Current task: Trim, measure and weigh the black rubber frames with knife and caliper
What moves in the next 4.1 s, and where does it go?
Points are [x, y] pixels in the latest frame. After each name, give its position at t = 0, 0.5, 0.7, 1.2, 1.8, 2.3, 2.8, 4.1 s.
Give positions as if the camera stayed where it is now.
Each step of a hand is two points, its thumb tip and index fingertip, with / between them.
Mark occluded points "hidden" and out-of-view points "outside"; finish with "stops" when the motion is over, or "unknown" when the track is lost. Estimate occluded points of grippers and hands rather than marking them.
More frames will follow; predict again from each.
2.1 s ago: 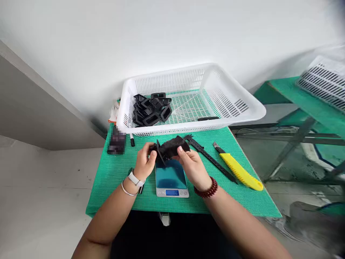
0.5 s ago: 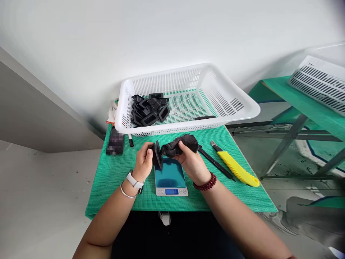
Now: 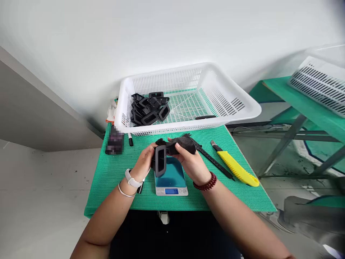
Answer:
black rectangular rubber frame: [160, 160] [152, 153] [150, 151] [157, 159] [159, 159] [160, 161] [158, 158] [154, 154]
black cloth piece: [181, 145] [174, 144] [174, 143] [177, 144] [176, 143] [173, 147] [173, 147] [169, 149]
right hand: [176, 143]/[172, 141] [181, 137]/[171, 139] [182, 138]/[175, 140] [181, 139]/[172, 140] [173, 144]/[170, 140] [175, 144]/[172, 144] [175, 144]/[180, 136] [172, 146]/[178, 148]

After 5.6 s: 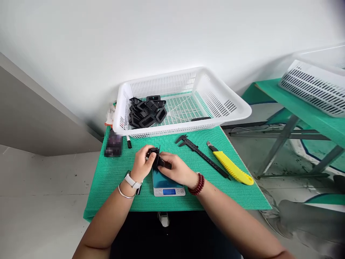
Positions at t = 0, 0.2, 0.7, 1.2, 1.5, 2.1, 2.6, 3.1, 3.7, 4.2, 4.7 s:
black rectangular rubber frame: [154, 157] [154, 157] [156, 155] [155, 148] [162, 150] [161, 149] [160, 149] [161, 149] [152, 146] [150, 144] [147, 145]
black cloth piece: [164, 163] [164, 163] [166, 157] [169, 148] [173, 147] [170, 151] [169, 152] [170, 150] [175, 156] [172, 171] [166, 159]
left hand: [156, 152]/[156, 151] [157, 153]/[157, 150] [156, 157]/[156, 150] [159, 153]/[154, 142] [164, 159]/[160, 148] [164, 160]/[158, 151] [164, 160]/[158, 152] [165, 160]/[160, 153] [155, 150]/[150, 145] [140, 141]/[144, 141] [135, 139]/[146, 138]
right hand: [160, 167]/[162, 170] [160, 166]/[164, 170] [165, 150]/[163, 161] [172, 141]/[168, 147] [174, 140]/[168, 146] [167, 148]/[160, 145] [162, 155]/[163, 135] [161, 154]/[164, 142] [175, 141]/[173, 136] [165, 151]/[166, 151] [165, 155]/[168, 157]

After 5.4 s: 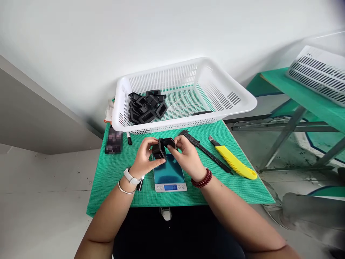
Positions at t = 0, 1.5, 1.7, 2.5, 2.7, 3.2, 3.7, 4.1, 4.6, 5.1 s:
black rectangular rubber frame: [159, 150] [160, 149] [159, 149] [152, 153] [153, 152] [158, 150] [153, 150] [153, 147] [157, 149] [160, 149]
black cloth piece: [169, 143] [168, 147] [168, 148] [169, 146] [163, 151] [168, 147] [164, 152] [168, 145] [174, 136] [170, 147]
left hand: [165, 160]/[159, 144] [165, 154]/[162, 144] [163, 152]/[162, 144] [144, 138]/[148, 148] [152, 143]/[150, 148] [165, 155]/[158, 144] [153, 144]/[154, 141] [148, 141]/[153, 137] [151, 142]/[156, 138] [160, 148]/[160, 139]
right hand: [168, 145]/[174, 146] [166, 150]/[163, 140] [165, 150]/[163, 142] [170, 145]/[168, 134] [163, 151]/[161, 135] [166, 148]/[164, 131] [162, 152]/[157, 137] [170, 143]/[167, 133] [175, 141]/[178, 123] [169, 148]/[165, 144]

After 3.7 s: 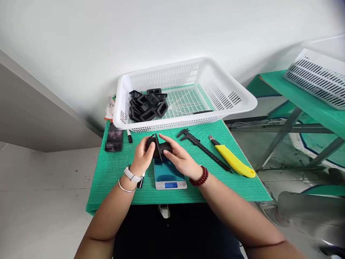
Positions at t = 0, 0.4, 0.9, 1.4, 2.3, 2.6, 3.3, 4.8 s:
black cloth piece: [165, 150] [170, 142] [175, 134] [171, 144] [167, 150] [165, 151] [160, 153] [175, 143]
left hand: [155, 141]/[155, 139] [149, 138]/[154, 135] [152, 140]/[157, 135] [161, 146]/[161, 137] [164, 150]/[162, 141] [169, 160]/[163, 138] [153, 148]/[151, 132] [164, 152]/[160, 139]
right hand: [163, 150]/[158, 134] [172, 141]/[168, 130] [176, 139]/[180, 121] [170, 145]/[166, 141] [165, 150]/[161, 154] [163, 150]/[159, 149] [160, 155]/[154, 157] [176, 140]/[184, 147]

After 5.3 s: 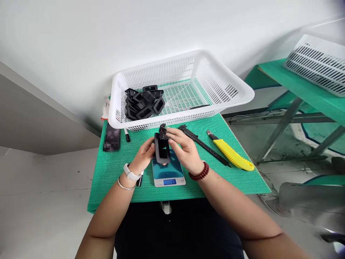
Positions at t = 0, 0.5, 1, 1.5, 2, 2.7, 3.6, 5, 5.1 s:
black rectangular rubber frame: [162, 148] [155, 148] [156, 148] [160, 152] stops
black cloth piece: [163, 132] [152, 151] [159, 144] [166, 137] [160, 145] [165, 142] [166, 143] [167, 143] [169, 140]
right hand: [168, 140]/[160, 135] [160, 156]/[150, 153] unknown

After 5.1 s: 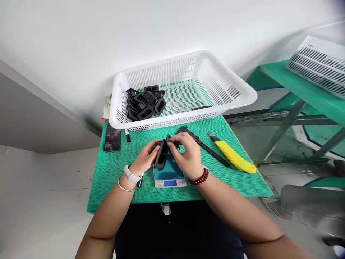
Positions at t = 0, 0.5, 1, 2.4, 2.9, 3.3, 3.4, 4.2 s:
black rectangular rubber frame: [161, 154] [161, 156] [161, 157] [157, 146] [149, 145] [152, 150] [151, 150] [158, 153]
black cloth piece: [170, 140] [168, 141] [167, 143] [153, 158] [152, 155] [165, 141] [164, 141] [166, 138]
left hand: [160, 144]/[165, 142] [163, 147]/[166, 146] [164, 147]/[166, 147] [153, 139]/[158, 144] [144, 136]/[149, 144] [149, 141]/[155, 144] [150, 141]/[156, 144] [156, 141]/[162, 145]
right hand: [171, 141]/[170, 142] [169, 144]/[166, 143] [168, 145]/[165, 145] [156, 163]/[151, 163] [159, 157]/[154, 157] [168, 143]/[163, 143] [168, 143]/[164, 142] [167, 142]/[162, 138]

